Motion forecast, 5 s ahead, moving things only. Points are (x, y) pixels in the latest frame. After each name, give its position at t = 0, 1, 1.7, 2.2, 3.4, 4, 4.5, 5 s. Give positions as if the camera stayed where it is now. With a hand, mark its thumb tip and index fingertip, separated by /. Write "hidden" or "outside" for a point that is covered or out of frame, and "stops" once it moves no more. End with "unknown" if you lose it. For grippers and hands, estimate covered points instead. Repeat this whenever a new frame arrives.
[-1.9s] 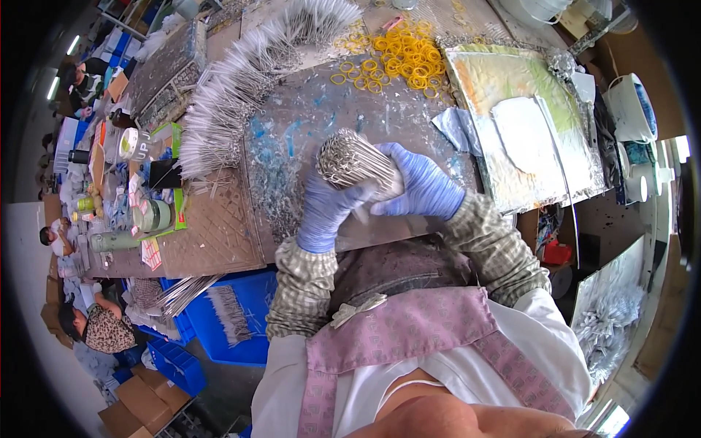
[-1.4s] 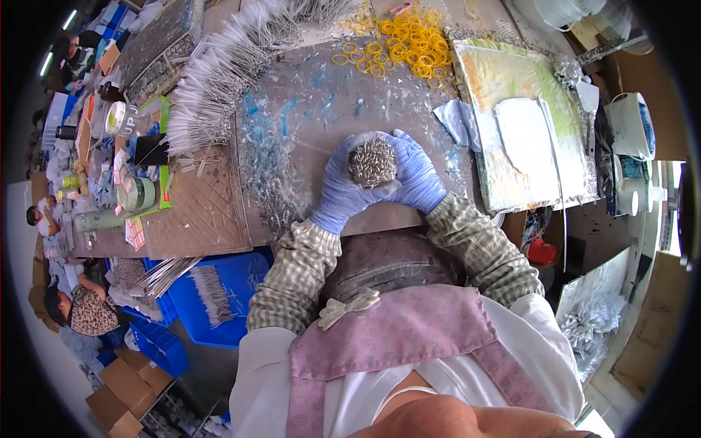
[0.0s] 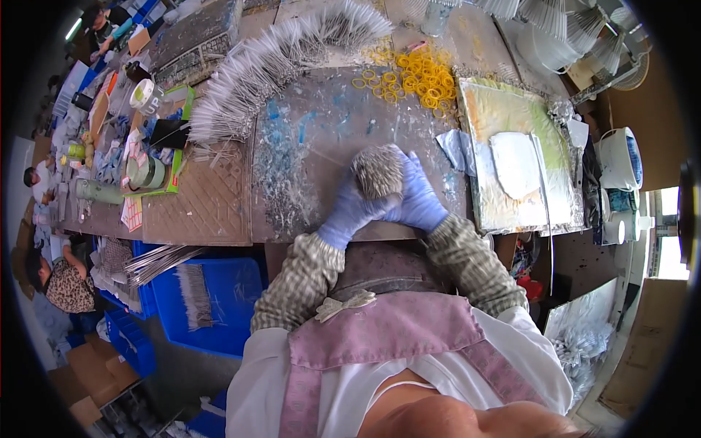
bundle of thin gray sticks with white ends: (378, 174) (365, 173) (366, 160) (368, 167) (388, 174) (371, 167) (379, 170) (405, 164)
left hand: (401, 200)/(383, 159) (392, 174)/(367, 135) (398, 170)/(368, 130) (390, 193)/(369, 142) (411, 194)/(382, 142) (399, 197)/(375, 140) (406, 203)/(386, 156) (423, 177)/(409, 141)
right hand: (366, 204)/(379, 155) (372, 219)/(372, 158) (368, 212)/(384, 146) (369, 212)/(373, 159) (372, 215)/(388, 154) (371, 222)/(384, 154) (372, 205)/(385, 158) (375, 191)/(383, 163)

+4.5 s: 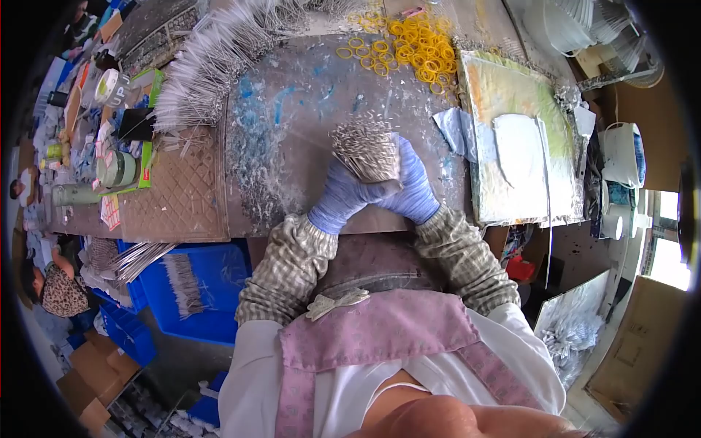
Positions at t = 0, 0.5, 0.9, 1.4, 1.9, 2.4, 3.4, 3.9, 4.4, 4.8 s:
bundle of thin gray sticks with white ends: (367, 151) (397, 145) hidden hidden hidden hidden (349, 159) (351, 166) (366, 159) (348, 156)
left hand: (398, 192)/(375, 135) (419, 162)/(403, 120) (418, 162)/(406, 132) unknown
right hand: (358, 191)/(374, 136) (363, 174)/(372, 141) (354, 181)/(367, 62) (343, 159)/(352, 72) (340, 177)/(352, 99) (315, 231)/(312, 101) (360, 217)/(365, 131) (358, 206)/(356, 154) (359, 193)/(376, 127) (359, 215)/(365, 143)

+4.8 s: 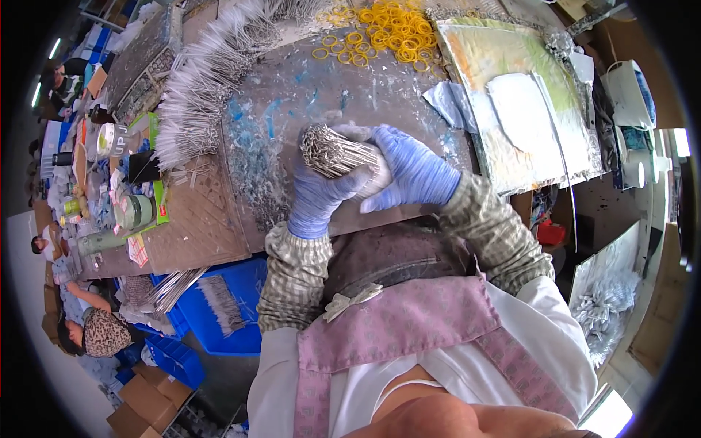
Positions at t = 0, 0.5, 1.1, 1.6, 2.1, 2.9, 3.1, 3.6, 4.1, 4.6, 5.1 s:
bundle of thin gray sticks with white ends: (342, 155) (341, 150) (368, 152) (349, 158) (362, 161) (345, 150) (342, 161) (347, 140) (373, 145) (363, 145) (365, 146)
left hand: (372, 174)/(341, 116) (372, 183)/(346, 131) (397, 174)/(375, 122) (388, 187)/(368, 142) (381, 185)/(363, 131) (383, 182)/(359, 134) (366, 181)/(352, 128) (381, 171)/(354, 126) (398, 168)/(357, 121) (389, 179)/(358, 109) (395, 173)/(362, 125)
right hand: (365, 211)/(359, 138) (348, 212)/(349, 132) (371, 206)/(357, 125) (358, 196)/(352, 141) (367, 190)/(363, 116) (350, 190)/(351, 136) (370, 215)/(346, 139) (353, 182)/(357, 121) (368, 190)/(373, 120) (366, 196)/(356, 124) (364, 185)/(365, 117)

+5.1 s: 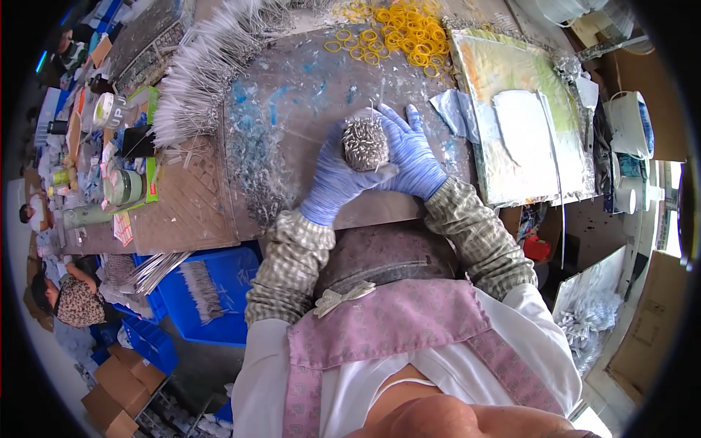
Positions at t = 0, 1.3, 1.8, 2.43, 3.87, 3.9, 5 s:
bundle of thin gray sticks with white ends: (366, 143) (363, 140) (366, 130) (392, 129) (390, 127) (390, 127) (383, 129)
left hand: (394, 173)/(365, 122) (398, 161)/(365, 110) (404, 159)/(371, 97) (415, 141)/(392, 110) (411, 136)/(396, 109) (413, 137)/(397, 110) (405, 133)/(393, 107)
right hand: (360, 182)/(369, 115) (362, 184)/(379, 112) (357, 164)/(367, 124) (388, 174)/(425, 61) (409, 142)/(405, 126) (410, 141)/(406, 125) (410, 124)/(408, 106)

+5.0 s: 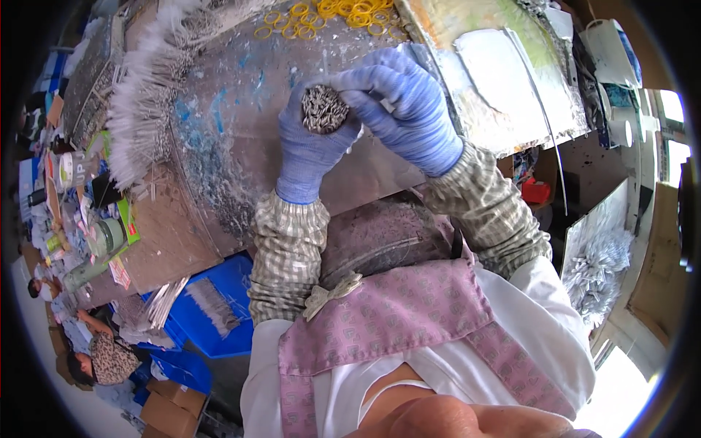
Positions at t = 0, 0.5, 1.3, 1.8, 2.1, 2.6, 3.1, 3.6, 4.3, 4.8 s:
bundle of thin gray sticks with white ends: (325, 108) (312, 117) (327, 118) (336, 115) (352, 127) (331, 109) (328, 124) (308, 127) (309, 136) (322, 138)
left hand: (355, 105)/(333, 81) (332, 108)/(315, 85) (367, 112)/(344, 85) (366, 106)/(343, 86) (367, 122)/(347, 93) (365, 115)/(339, 85) (366, 126)/(345, 92) (342, 131)/(317, 93) (342, 155)/(313, 112) (352, 154)/(319, 110)
right hand: (351, 96)/(344, 76) (615, 128)/(611, 122) (332, 148)/(297, 109) (327, 142)/(304, 94) (222, 149)/(197, 45) (320, 127)/(300, 8) (335, 165)/(328, 93) (324, 177)/(300, 109) (327, 178)/(307, 120) (329, 177)/(323, 110)

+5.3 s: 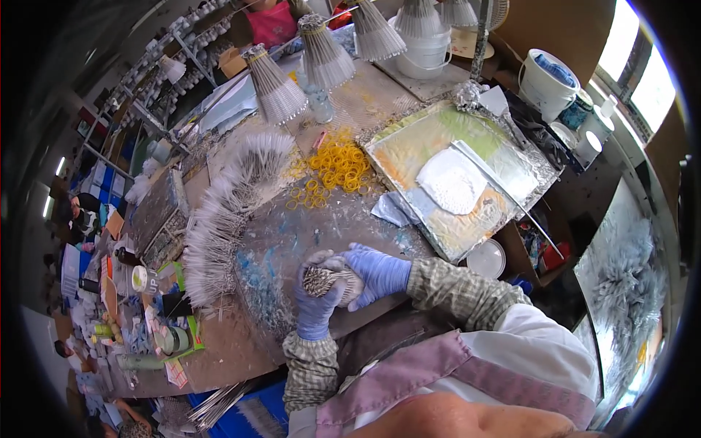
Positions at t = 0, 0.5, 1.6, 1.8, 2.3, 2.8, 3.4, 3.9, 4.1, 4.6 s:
bundle of thin gray sticks with white ends: (330, 281) (337, 280) (334, 274) (330, 276) (342, 257) (334, 260) (324, 264) (322, 276) (324, 276) (317, 271)
left hand: (349, 285)/(325, 253) (360, 294)/(338, 259) (360, 287)/(330, 253) (358, 284)/(331, 261) (364, 259)/(337, 240) (338, 285)/(325, 257) (343, 260)/(325, 245) (337, 268)/(328, 257) (337, 268)/(325, 256) (325, 260)/(312, 256)
right hand: (355, 313)/(329, 266) (355, 310)/(336, 272) (356, 307)/(339, 245) (343, 300)/(330, 254) (347, 290)/(338, 247) (316, 311)/(290, 259) (350, 307)/(340, 236) (341, 302)/(336, 257) (340, 300)/(331, 257) (339, 300)/(327, 254)

